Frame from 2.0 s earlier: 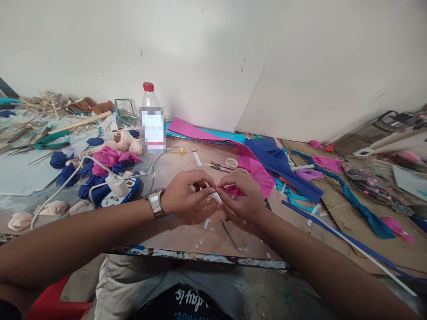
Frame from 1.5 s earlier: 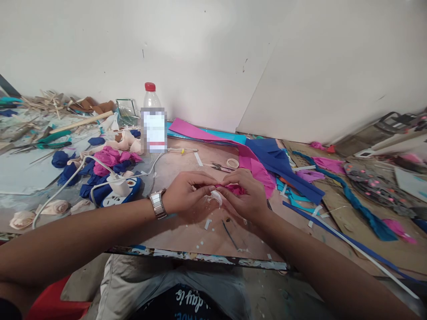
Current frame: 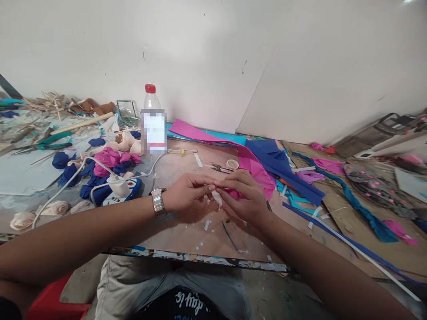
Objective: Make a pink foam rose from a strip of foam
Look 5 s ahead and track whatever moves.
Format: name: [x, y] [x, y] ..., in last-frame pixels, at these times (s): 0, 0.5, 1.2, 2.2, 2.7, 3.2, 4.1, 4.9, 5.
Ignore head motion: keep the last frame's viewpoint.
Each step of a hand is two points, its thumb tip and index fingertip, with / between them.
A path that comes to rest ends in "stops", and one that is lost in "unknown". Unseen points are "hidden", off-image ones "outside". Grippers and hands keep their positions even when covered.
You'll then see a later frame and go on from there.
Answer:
left hand: [219, 187]/[224, 190] [217, 190]/[214, 186] [217, 188]/[215, 187] [218, 188]/[217, 187] [217, 183]/[215, 185] [216, 186]/[219, 186] [216, 184]/[220, 186] [216, 187]/[219, 188] [216, 188]/[216, 184]

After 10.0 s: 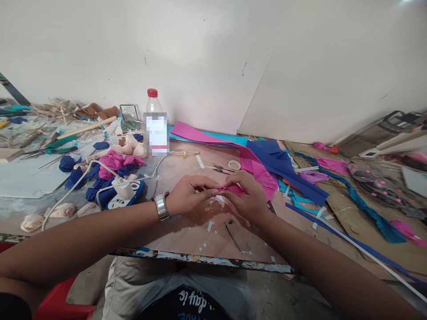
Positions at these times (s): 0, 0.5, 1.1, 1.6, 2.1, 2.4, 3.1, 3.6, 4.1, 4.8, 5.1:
right hand: [217, 189]/[224, 188] [218, 189]/[222, 189] [218, 188]/[220, 184] [220, 188]/[217, 187] [216, 191]/[219, 186] [218, 189]/[223, 191] [219, 188]/[223, 191] [219, 190]/[215, 186] [223, 187]/[222, 186] stops

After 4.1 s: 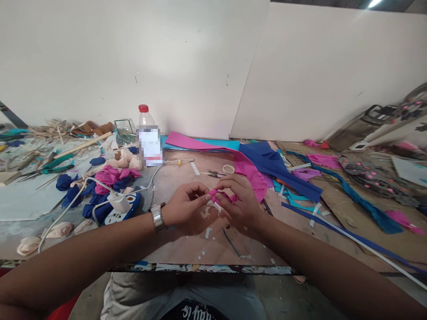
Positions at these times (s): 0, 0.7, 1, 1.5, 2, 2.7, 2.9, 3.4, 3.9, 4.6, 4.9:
pink foam strip: [228, 197] [225, 195] [224, 196] [223, 199] [219, 197] [219, 202] [218, 202] [218, 204] [218, 202] [220, 199] [219, 199]
left hand: [215, 195]/[211, 199] [214, 195]/[212, 195] [212, 193]/[210, 193] [211, 194]/[212, 194] [211, 192]/[212, 194] [211, 195]/[217, 196] [211, 195]/[219, 196] [212, 196]/[220, 195] [209, 192]/[212, 193] [211, 190]/[208, 196] [211, 190]/[208, 196]

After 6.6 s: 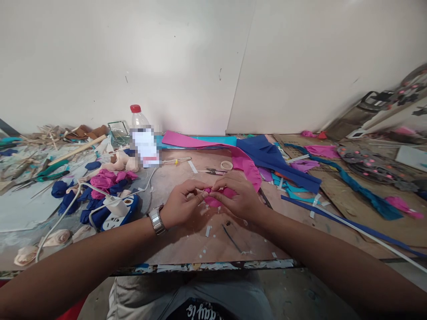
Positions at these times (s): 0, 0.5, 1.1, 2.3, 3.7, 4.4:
left hand: [210, 192]/[212, 190] [208, 190]/[212, 189] [209, 189]/[214, 189] [209, 187]/[207, 194] [204, 184]/[204, 190] [203, 184]/[201, 191]
right hand: [209, 192]/[213, 192] [209, 192]/[213, 192] [210, 192]/[211, 191] [218, 183]/[217, 179] [215, 187]/[213, 185] [215, 185]/[214, 182]

